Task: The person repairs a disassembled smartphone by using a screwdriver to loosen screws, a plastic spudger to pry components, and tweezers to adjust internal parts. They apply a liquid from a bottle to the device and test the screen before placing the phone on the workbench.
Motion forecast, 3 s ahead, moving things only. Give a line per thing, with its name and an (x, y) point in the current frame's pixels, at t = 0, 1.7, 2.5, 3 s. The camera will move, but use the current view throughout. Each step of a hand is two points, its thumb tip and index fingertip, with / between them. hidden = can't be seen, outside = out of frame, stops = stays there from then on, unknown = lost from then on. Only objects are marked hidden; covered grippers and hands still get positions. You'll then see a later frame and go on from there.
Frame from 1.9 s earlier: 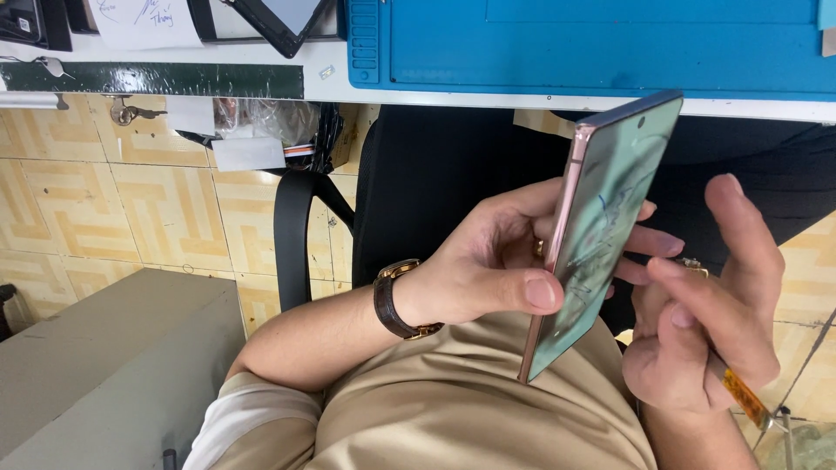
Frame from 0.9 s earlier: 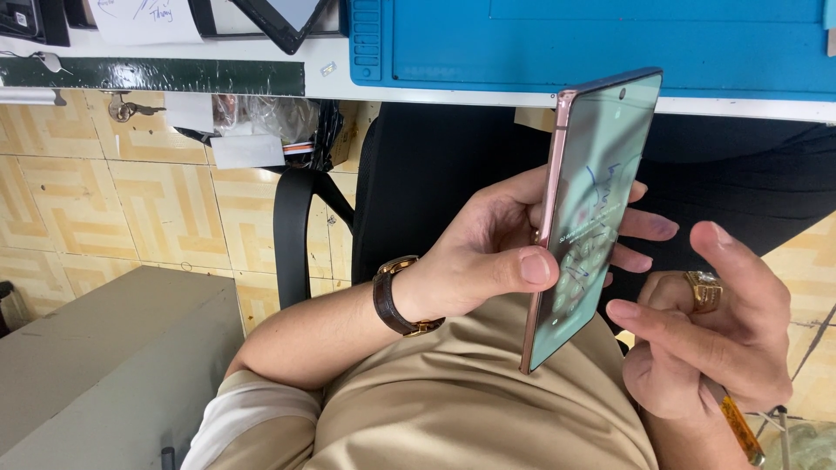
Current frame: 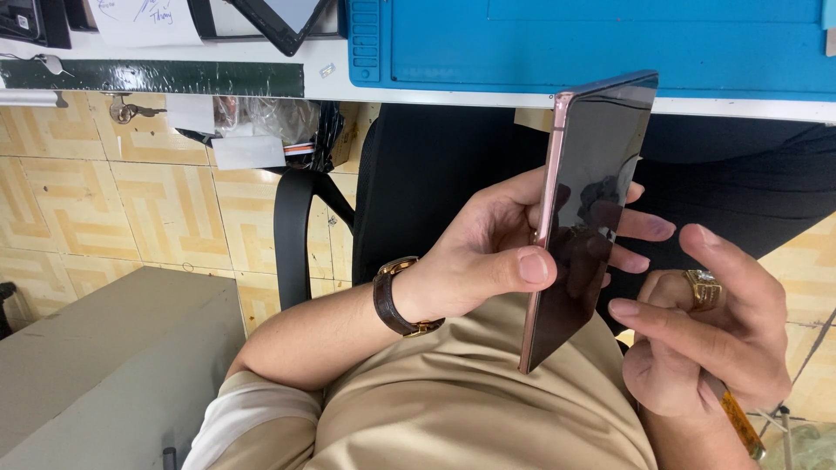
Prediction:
bronze smartphone with open back: (588, 219) (493, 226) (491, 213) (498, 218)
left hand: (543, 269)/(629, 189) (457, 257)/(576, 199) (457, 221)/(579, 183) (468, 233)/(589, 194)
right hand: (670, 294)/(627, 301) (821, 209)/(835, 189) (707, 187)/(702, 210) (708, 180)/(702, 207)

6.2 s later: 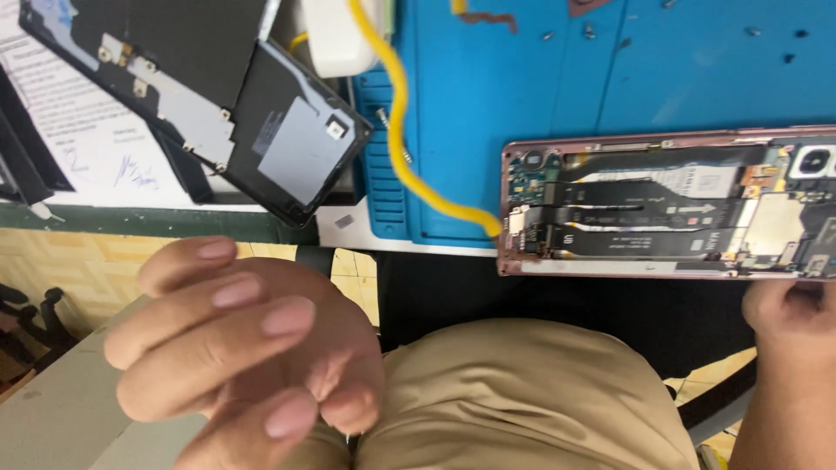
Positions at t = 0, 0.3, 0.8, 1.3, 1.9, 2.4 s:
left hand: (337, 394)/(303, 395) (366, 347)/(323, 338) (360, 335)/(325, 336) (331, 331)/(319, 312) (329, 324)/(322, 298) (352, 316)/(329, 288)
right hand: (794, 258)/(798, 252) (764, 259)/(800, 252) (753, 258)/(785, 257) (746, 246)/(753, 241) (778, 252)/(798, 251) (779, 253)/(790, 271)

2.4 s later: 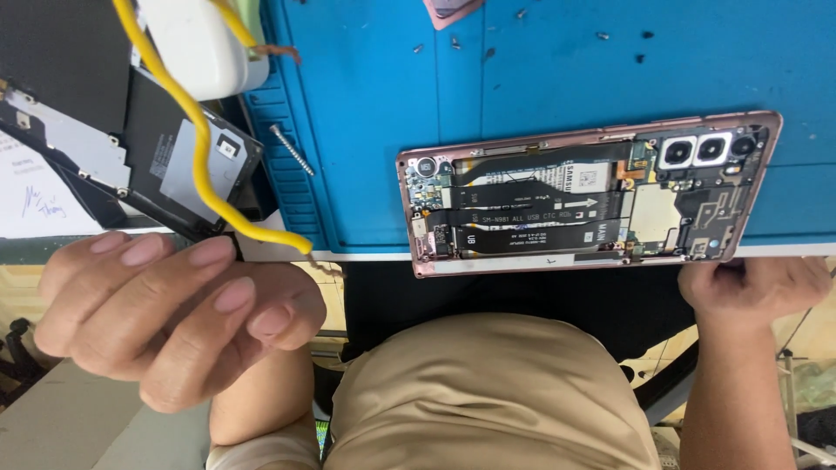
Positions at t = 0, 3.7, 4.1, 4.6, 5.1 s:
left hand: (265, 315)/(240, 288) (243, 315)/(257, 294) (242, 316)/(257, 294) (262, 314)/(264, 288) (278, 330)/(259, 289)

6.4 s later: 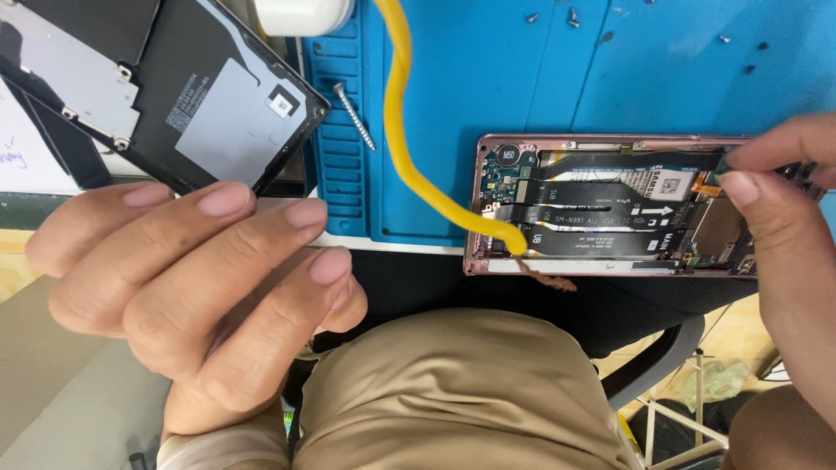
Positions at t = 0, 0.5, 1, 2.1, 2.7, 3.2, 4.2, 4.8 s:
left hand: (327, 290)/(335, 262) (328, 287)/(331, 256) (322, 282)/(334, 260) (322, 300)/(347, 294) (319, 312)/(353, 295) (298, 289)/(339, 286) (307, 302)/(350, 285) (312, 294)/(348, 285)
right hand: (739, 169)/(734, 168) (733, 164)/(744, 159) (728, 182)/(748, 210) (542, 193)/(545, 184) (572, 205)/(564, 194) (687, 183)/(691, 110) (648, 176)/(650, 143) (654, 167)/(667, 129)

